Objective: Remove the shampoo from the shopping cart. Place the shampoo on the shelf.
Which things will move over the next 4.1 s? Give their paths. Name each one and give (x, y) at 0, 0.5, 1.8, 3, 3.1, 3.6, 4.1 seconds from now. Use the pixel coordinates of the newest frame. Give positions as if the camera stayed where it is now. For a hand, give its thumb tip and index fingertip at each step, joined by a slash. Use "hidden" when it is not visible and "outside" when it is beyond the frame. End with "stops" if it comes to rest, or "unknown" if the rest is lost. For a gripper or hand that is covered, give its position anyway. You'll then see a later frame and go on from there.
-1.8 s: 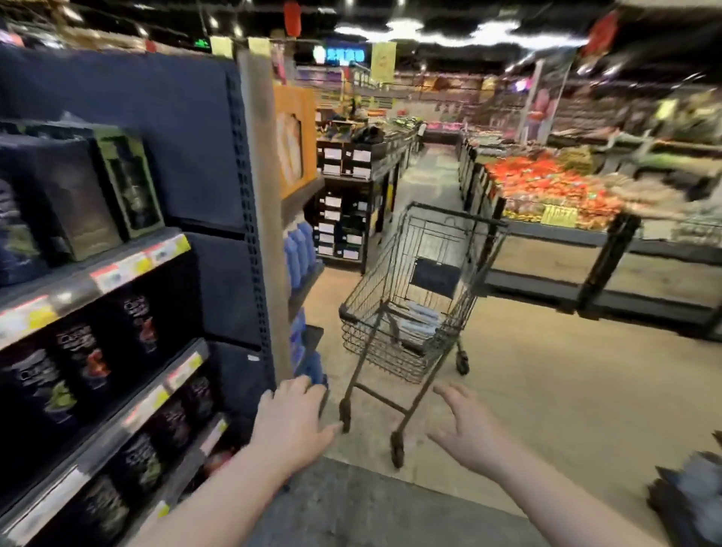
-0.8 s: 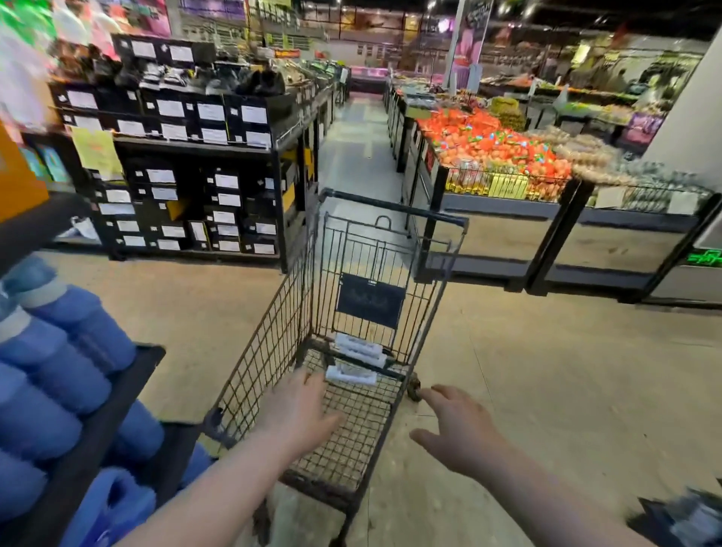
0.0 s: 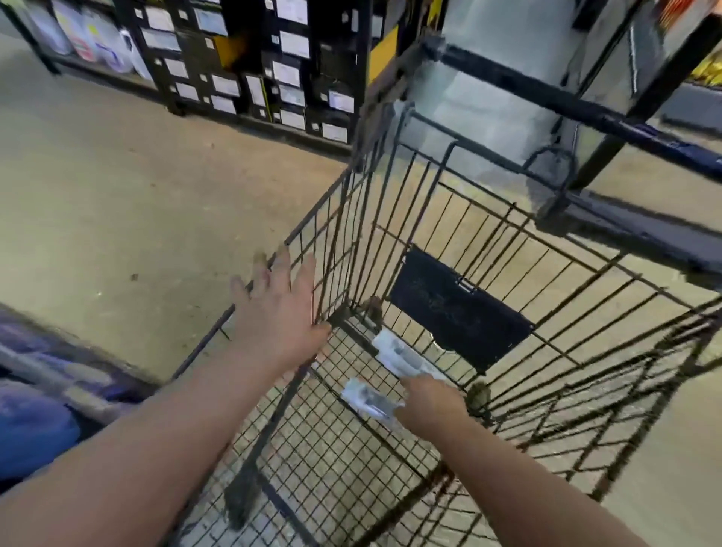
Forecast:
white and pink Clear shampoo bottle: (406, 355) (400, 352) (388, 296) hidden hidden hidden hidden
left hand: (328, 314)/(305, 243) (319, 279)/(297, 218) (295, 312)/(265, 272) unknown
right hand: (393, 399)/(403, 388) (403, 377)/(412, 347) (369, 324)/(371, 286) unknown

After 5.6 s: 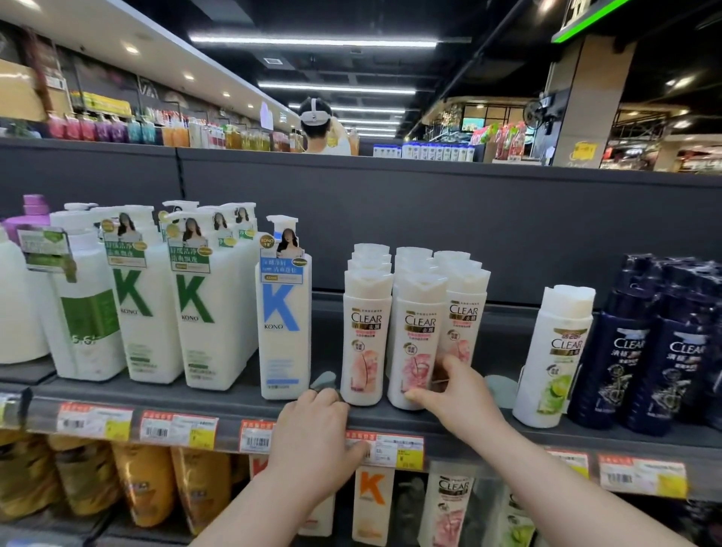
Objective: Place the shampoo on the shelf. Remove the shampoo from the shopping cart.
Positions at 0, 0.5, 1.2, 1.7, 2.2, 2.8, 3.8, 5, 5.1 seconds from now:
left hand: (376, 427)/(361, 392) (374, 432)/(357, 402) outside/(513, 545) unknown
right hand: (403, 389)/(416, 362) (405, 386)/(418, 359) outside unknown

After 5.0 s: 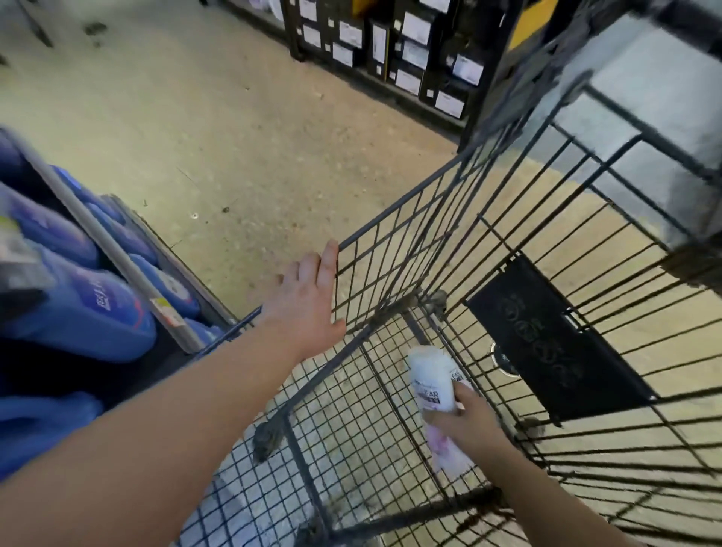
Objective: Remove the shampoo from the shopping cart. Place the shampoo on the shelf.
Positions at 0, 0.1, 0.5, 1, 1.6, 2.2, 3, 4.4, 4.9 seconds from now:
white and pink Clear shampoo bottle: (437, 404) (439, 398) (353, 377) hidden hidden hidden hidden hidden hidden
left hand: (348, 311)/(330, 232) (346, 312)/(326, 236) (173, 455)/(164, 398) unknown
right hand: (422, 413)/(426, 393) (425, 408)/(427, 387) (320, 426)/(325, 366) unknown

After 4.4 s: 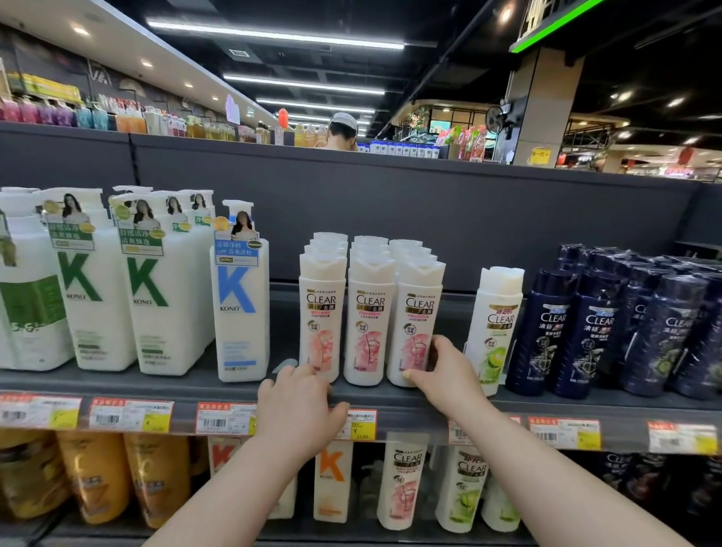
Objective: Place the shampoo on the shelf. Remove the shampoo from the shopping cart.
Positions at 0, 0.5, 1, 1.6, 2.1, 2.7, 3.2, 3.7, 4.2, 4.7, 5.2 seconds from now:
left hand: (350, 392)/(335, 386) (354, 393)/(335, 360) outside/(552, 519) unknown
right hand: (404, 367)/(417, 339) (413, 372)/(439, 331) outside unknown

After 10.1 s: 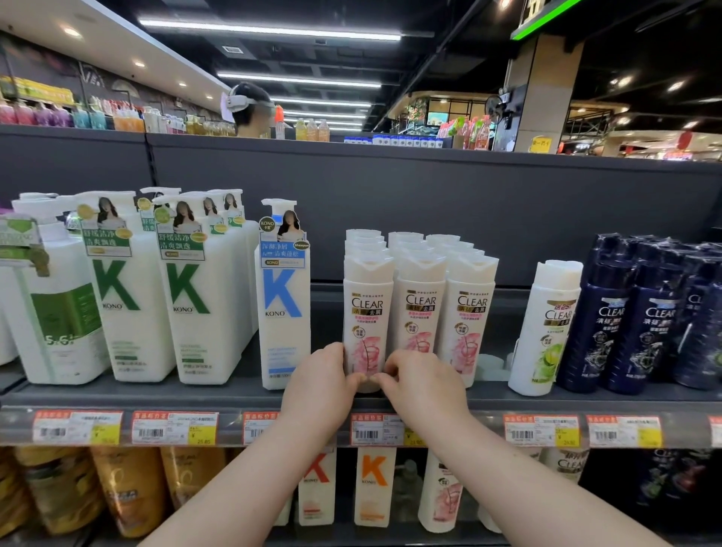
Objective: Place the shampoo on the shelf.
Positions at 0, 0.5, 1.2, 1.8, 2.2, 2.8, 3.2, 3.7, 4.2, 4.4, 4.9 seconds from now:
white and pink Clear shampoo bottle: (367, 321) (369, 325) (397, 344) stops
left hand: (367, 365)/(356, 351) (369, 368)/(352, 336) (389, 296)/(384, 232) (389, 296)/(385, 239) (392, 300)/(386, 239) (422, 284)/(427, 239) (420, 282)/(428, 240) (420, 286)/(427, 243) (425, 286)/(430, 227) (421, 284)/(413, 219) (385, 288)/(383, 237)
right hand: (369, 364)/(381, 367) (386, 358)/(391, 352) (411, 283)/(420, 252) (416, 285)/(412, 259) (414, 285)/(415, 240) (462, 285)/(467, 250) (472, 287)/(464, 262) (471, 287)/(462, 259) (466, 300)/(454, 249) (431, 287)/(426, 236) (417, 283)/(411, 257)

